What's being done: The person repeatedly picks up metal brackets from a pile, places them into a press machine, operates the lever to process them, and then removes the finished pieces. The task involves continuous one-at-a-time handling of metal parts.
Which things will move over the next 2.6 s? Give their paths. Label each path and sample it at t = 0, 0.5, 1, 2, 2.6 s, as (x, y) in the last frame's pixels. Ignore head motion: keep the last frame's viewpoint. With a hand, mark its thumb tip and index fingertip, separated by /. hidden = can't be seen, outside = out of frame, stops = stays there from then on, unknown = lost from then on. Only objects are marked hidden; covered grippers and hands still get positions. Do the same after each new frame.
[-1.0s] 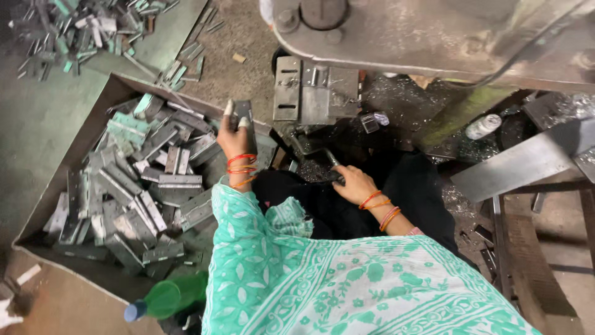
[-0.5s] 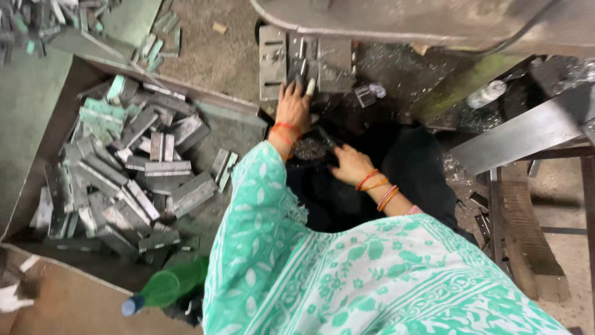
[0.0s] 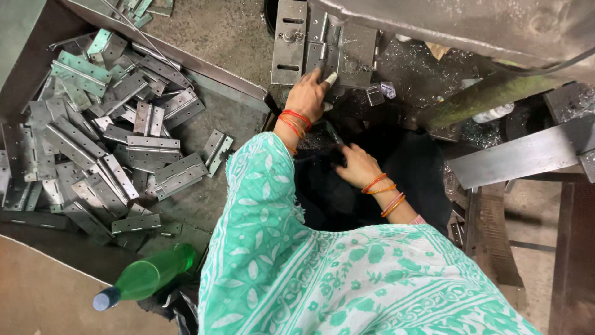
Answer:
steel hinge: (322, 49) (325, 39) (326, 37) (328, 38) (333, 30)
left hand: (328, 106)/(332, 76) (323, 91)/(325, 68) (324, 69)/(317, 62) (323, 68)/(319, 64) (329, 51)/(326, 46)

